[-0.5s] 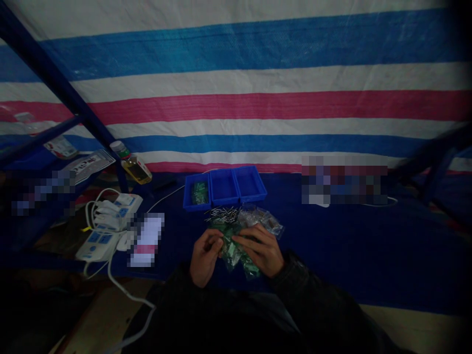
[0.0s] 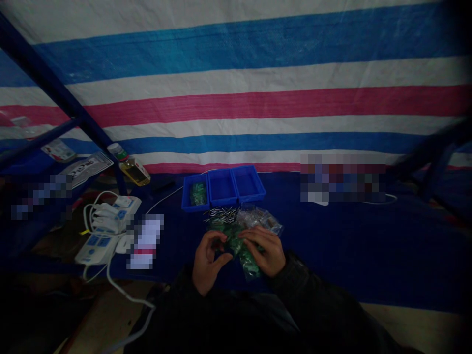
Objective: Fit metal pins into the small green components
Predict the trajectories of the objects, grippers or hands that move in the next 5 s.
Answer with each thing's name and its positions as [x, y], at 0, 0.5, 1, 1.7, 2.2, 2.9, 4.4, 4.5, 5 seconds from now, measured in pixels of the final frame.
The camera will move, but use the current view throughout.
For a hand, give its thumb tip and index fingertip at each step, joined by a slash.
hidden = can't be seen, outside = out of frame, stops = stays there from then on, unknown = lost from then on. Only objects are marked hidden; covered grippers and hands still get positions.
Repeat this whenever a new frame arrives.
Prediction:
small clear bag with green component: [233, 247] [232, 240] [235, 241] [233, 243] [233, 244] [234, 241] [234, 244] [234, 245] [217, 239]
left hand: [231, 253]/[223, 238] [224, 243]/[225, 242] [229, 248]/[229, 244] [222, 243]/[225, 241] [225, 244]/[221, 244] [227, 248]/[226, 250] [224, 245]/[226, 244] [225, 246]/[226, 246] [207, 233]/[206, 231]
right hand: [245, 241]/[238, 240] [248, 240]/[241, 239] [247, 240]/[241, 238] [249, 240]/[237, 236] [243, 242]/[241, 240] [245, 242]/[239, 242] [250, 242]/[238, 237] [247, 242]/[238, 238] [249, 245]/[246, 252]

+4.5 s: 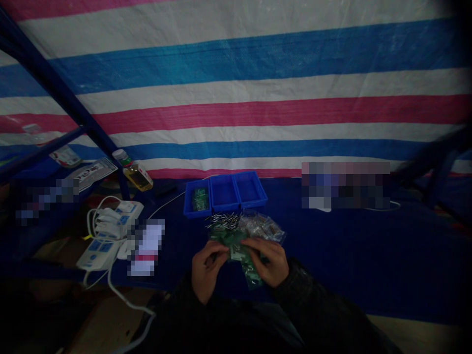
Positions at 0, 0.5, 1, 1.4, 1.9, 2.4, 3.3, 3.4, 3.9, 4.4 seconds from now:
small clear bag with green component: [237, 252] [219, 246] [200, 198] stops
small clear bag with green component: [253, 279] [253, 279] [253, 279] [259, 278] [242, 293] [236, 257] [239, 248] [239, 246] [242, 252] [239, 251]
left hand: [227, 253]/[228, 253] [210, 239]/[208, 237] [192, 205]/[189, 195] [269, 312]/[266, 271] [238, 294]/[247, 288] [233, 245]/[230, 248] [230, 247]/[233, 243] [229, 247]/[233, 243] [236, 252]/[238, 251] [231, 247]/[230, 250]
right hand: [250, 249]/[240, 245] [252, 252]/[249, 259] [268, 242]/[259, 250] [277, 238]/[266, 245] [271, 240]/[264, 249] [249, 252]/[235, 246] [251, 247]/[254, 237] [250, 248]/[252, 247] [255, 248]/[247, 245] [250, 250]/[247, 243]

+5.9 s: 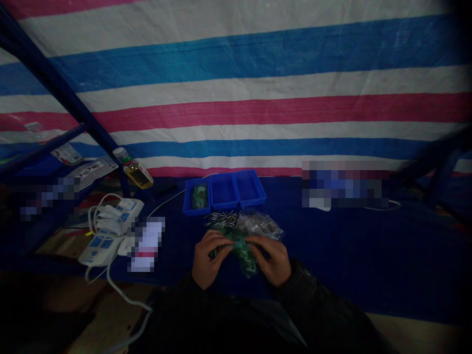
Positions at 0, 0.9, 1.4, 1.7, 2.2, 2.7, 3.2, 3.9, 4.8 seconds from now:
small clear bag with green component: [240, 247] [236, 243] [237, 242] [237, 243] [237, 242] [237, 242] [237, 245] [196, 196] [201, 195]
left hand: [231, 247]/[235, 245] [226, 242]/[223, 238] [228, 244]/[230, 242] [229, 244]/[226, 243] [230, 244]/[232, 241] [228, 243]/[228, 242] [228, 244]/[228, 245] [190, 195]/[186, 190] [213, 219]/[216, 214]
right hand: [251, 246]/[244, 242] [253, 245]/[244, 240] [252, 244]/[245, 243] [248, 245]/[249, 244] [251, 245]/[245, 242] [250, 246]/[248, 245] [248, 247]/[245, 248] [255, 239]/[272, 258] [259, 237]/[278, 259]

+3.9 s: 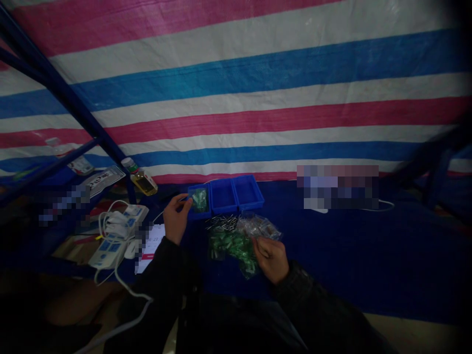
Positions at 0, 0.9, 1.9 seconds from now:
left hand: [192, 200]/[188, 196] [214, 222]/[216, 218] [211, 233]/[214, 232]

